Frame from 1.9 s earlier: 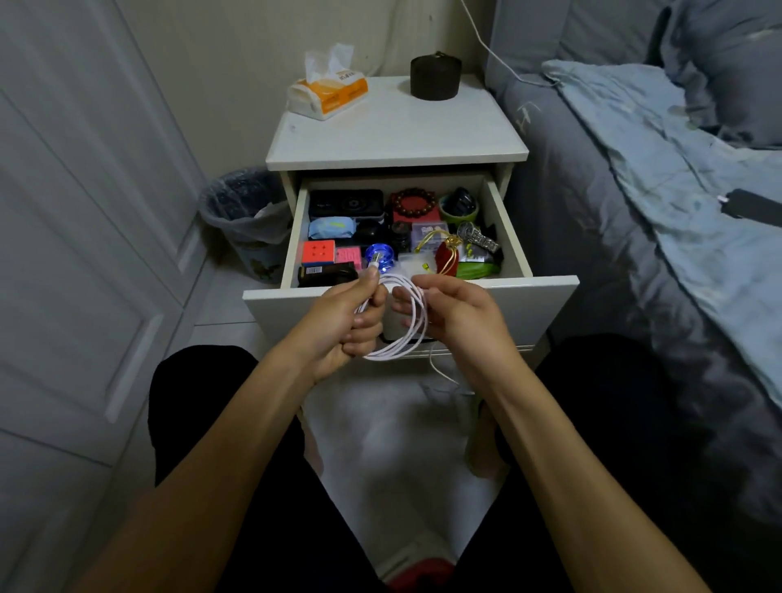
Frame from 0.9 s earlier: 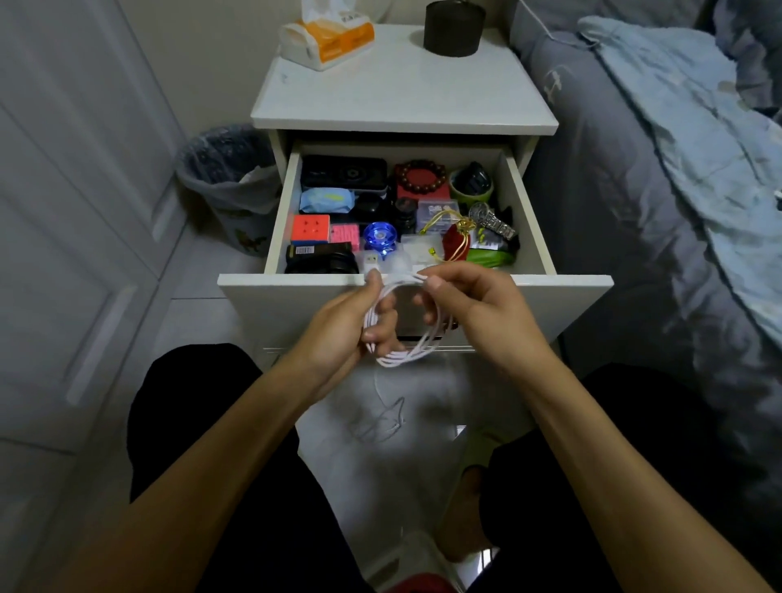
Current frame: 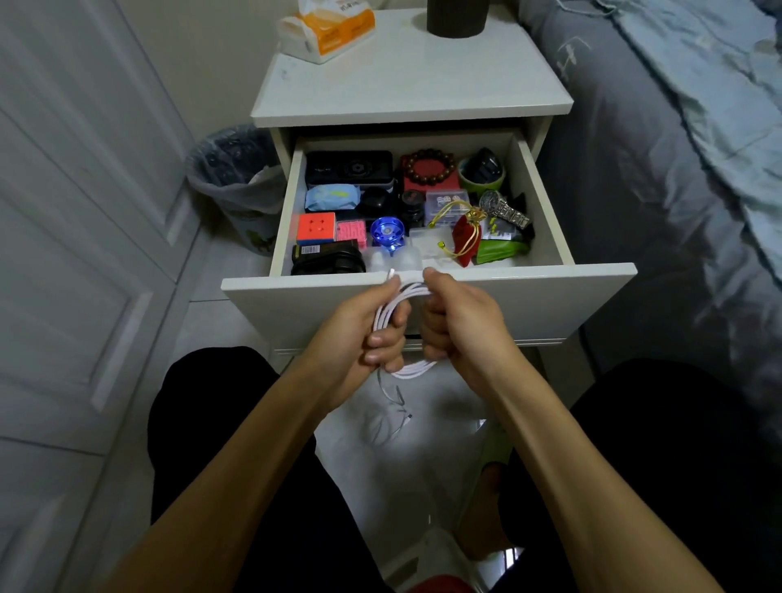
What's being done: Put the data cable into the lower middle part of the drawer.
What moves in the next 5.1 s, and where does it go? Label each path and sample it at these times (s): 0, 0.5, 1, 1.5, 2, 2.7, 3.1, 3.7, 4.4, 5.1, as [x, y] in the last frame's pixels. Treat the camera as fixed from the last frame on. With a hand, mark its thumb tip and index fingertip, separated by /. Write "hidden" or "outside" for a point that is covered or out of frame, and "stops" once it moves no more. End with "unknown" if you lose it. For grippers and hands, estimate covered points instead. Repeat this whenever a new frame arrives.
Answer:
white data cable: [403, 328] [395, 337] [353, 290] [352, 296] [403, 358] [420, 355] [417, 363] [407, 351] [369, 309] [400, 360]
left hand: [398, 274]/[400, 323] [379, 271]/[371, 321] [298, 248]/[324, 286] [309, 244]/[322, 292] [377, 291]/[373, 338] [403, 308]/[411, 337] [403, 303]/[406, 355] [383, 281]/[379, 331] [323, 258]/[337, 305] [371, 295]/[369, 341]
right hand: [422, 276]/[449, 307] [413, 294]/[407, 324] [368, 366]/[360, 335] [394, 369]/[421, 402] [439, 339]/[443, 301] [441, 329]/[420, 314] [437, 321]/[421, 292] [430, 308]/[430, 338] [390, 374]/[385, 386] [443, 347]/[437, 339]

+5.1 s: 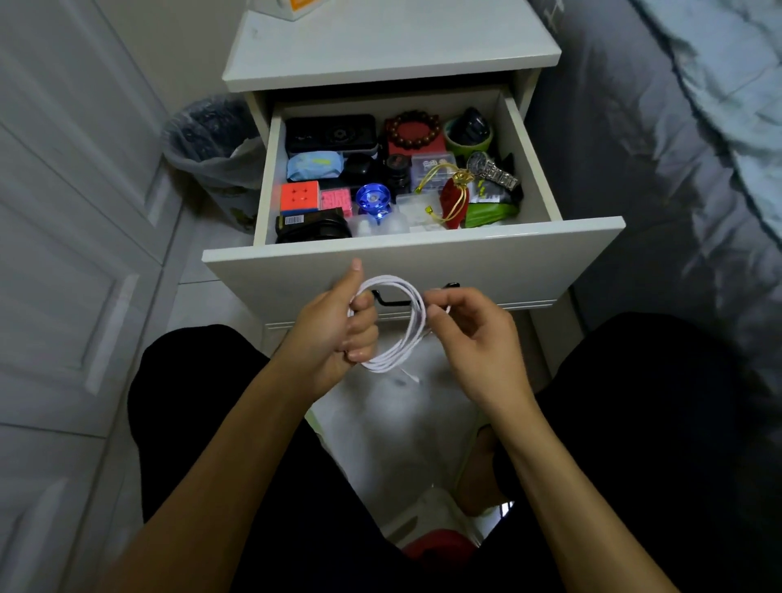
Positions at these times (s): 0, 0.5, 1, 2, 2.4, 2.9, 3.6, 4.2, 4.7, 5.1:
white data cable: [389, 324] [403, 335] [403, 329] [367, 291] [375, 322] [390, 339] [396, 347] [379, 309] [373, 314] [391, 321]
left hand: [356, 260]/[356, 306] [394, 281]/[392, 295] [385, 266]/[398, 307] [324, 238]/[327, 289] [333, 256]/[338, 308] [363, 273]/[362, 323] [382, 273]/[393, 326] [341, 258]/[349, 302] [330, 270]/[338, 310] [355, 274]/[368, 308]
right hand: [431, 309]/[425, 302] [420, 309]/[403, 292] [414, 287]/[401, 277] [388, 355]/[359, 354] [416, 326]/[418, 299] [427, 326]/[429, 316] [415, 306]/[396, 330] [439, 315]/[427, 337] [423, 326]/[406, 327] [423, 307]/[398, 309]

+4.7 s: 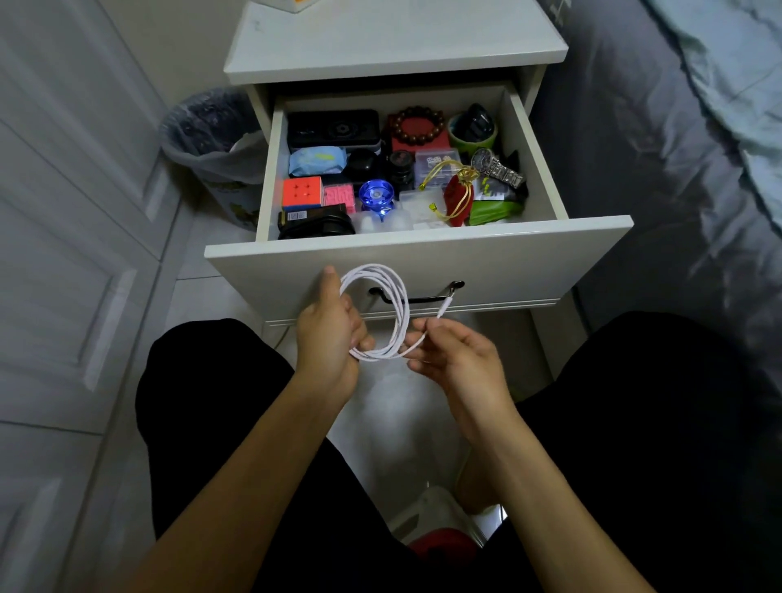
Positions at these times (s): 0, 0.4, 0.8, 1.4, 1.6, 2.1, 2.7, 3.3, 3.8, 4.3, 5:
white data cable: [378, 313] [396, 320] [397, 327] [417, 338] [425, 335] [436, 338] [427, 316] [414, 318] [421, 320] [426, 322] [422, 312]
left hand: [334, 267]/[343, 309] [360, 272]/[373, 307] [358, 277]/[377, 324] [415, 309]/[408, 312] [420, 304]/[411, 310] [466, 387]/[437, 268] [417, 289]/[408, 295] [396, 302]/[394, 277] [410, 348]/[414, 276] [418, 342]/[415, 271] [390, 317]/[394, 299]
right hand: [428, 325]/[411, 326] [429, 306]/[403, 308] [424, 311]/[399, 316] [435, 308]/[426, 315] [443, 306]/[436, 314] [441, 302]/[438, 318] [443, 278]/[439, 291] [446, 295]/[432, 301] [445, 307]/[440, 302] [447, 309]/[442, 307] [443, 308]/[436, 273]

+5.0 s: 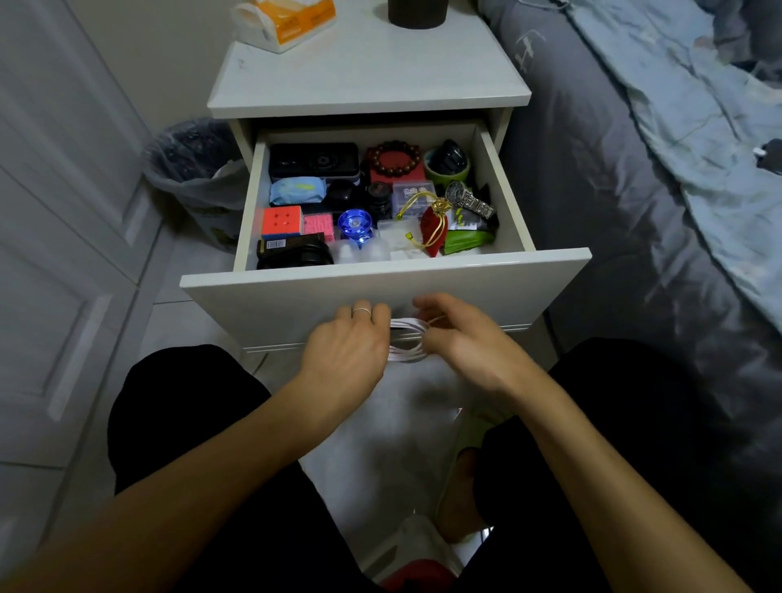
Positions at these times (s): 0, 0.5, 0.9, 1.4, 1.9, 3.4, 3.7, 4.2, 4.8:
white data cable: [397, 339] [401, 340] [396, 335] [419, 277] [418, 179] [386, 149] [381, 142] [370, 158] [368, 154]
left hand: [366, 343]/[370, 325] [384, 321]/[384, 313] [413, 355]/[400, 342] [424, 291]/[420, 278] [424, 183]/[420, 192] [388, 154]/[388, 175] [384, 151]/[392, 165] [372, 167]/[382, 179] [371, 162]/[382, 174]
right hand: [416, 335]/[410, 300] [395, 334]/[401, 324] [401, 325]/[406, 320] [417, 283]/[429, 275] [468, 203]/[475, 196] [433, 146]/[431, 144] [427, 151]/[423, 137] [432, 158]/[414, 148] [419, 155]/[417, 165]

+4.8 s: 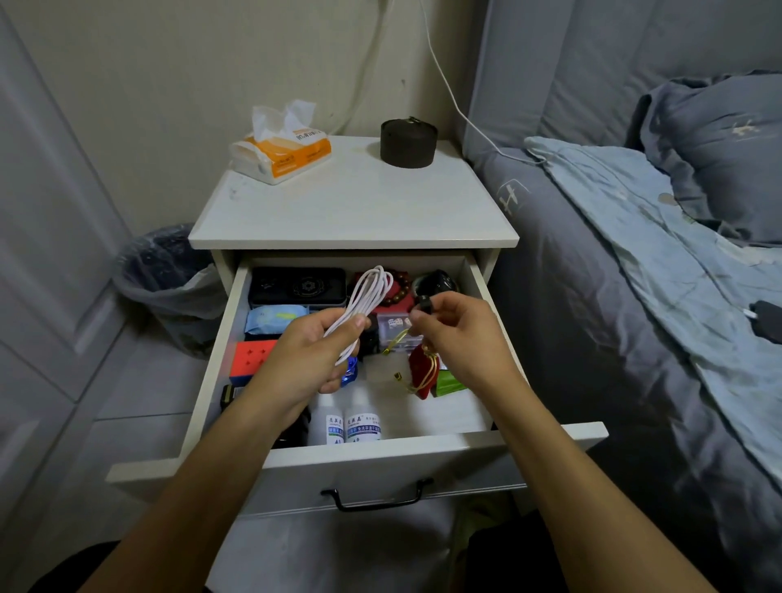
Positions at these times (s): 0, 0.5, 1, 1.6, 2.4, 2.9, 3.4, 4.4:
white data cable: [358, 308] [355, 307] [385, 336] [387, 359] [363, 346] [346, 326] [346, 336] [356, 364]
black cable tie strap: [423, 309] [421, 321] [393, 359] [406, 382] [364, 346] [341, 327] [345, 337] [355, 351]
left hand: [361, 317]/[373, 328] [357, 314]/[370, 323] [383, 350]/[395, 356] [385, 372]/[391, 375] [358, 353]/[386, 329] [341, 339]/[358, 332] [341, 350]/[349, 352] [358, 327]/[364, 365]
right hand: [413, 310]/[411, 318] [419, 309]/[398, 326] [401, 329]/[390, 328] [396, 343]/[385, 346] [373, 340]/[366, 346] [384, 343]/[388, 339] [356, 358]/[343, 347] [356, 358]/[361, 351]

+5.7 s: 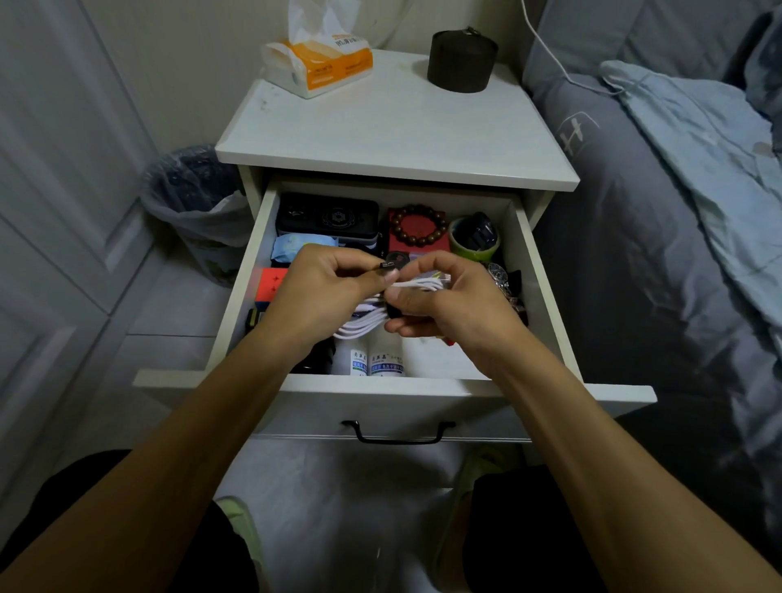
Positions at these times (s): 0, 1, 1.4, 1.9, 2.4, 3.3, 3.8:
white data cable: [389, 303] [380, 311] [371, 315] [388, 320] [406, 308] [393, 291] [380, 296]
black cable tie strap: [395, 276] [381, 291] [377, 295] [389, 310] [408, 307] [398, 296] [383, 293]
left hand: [394, 272]/[400, 268] [378, 280]/[380, 279] [374, 275]/[380, 270] [385, 283]/[393, 276] [398, 299]/[418, 288] [390, 293]/[398, 284] [373, 289]/[379, 283]
right hand: [390, 297]/[399, 285] [385, 292]/[386, 286] [377, 298]/[383, 302] [393, 308]/[387, 307] [416, 307]/[406, 304] [408, 289]/[396, 267] [387, 307]/[373, 272]

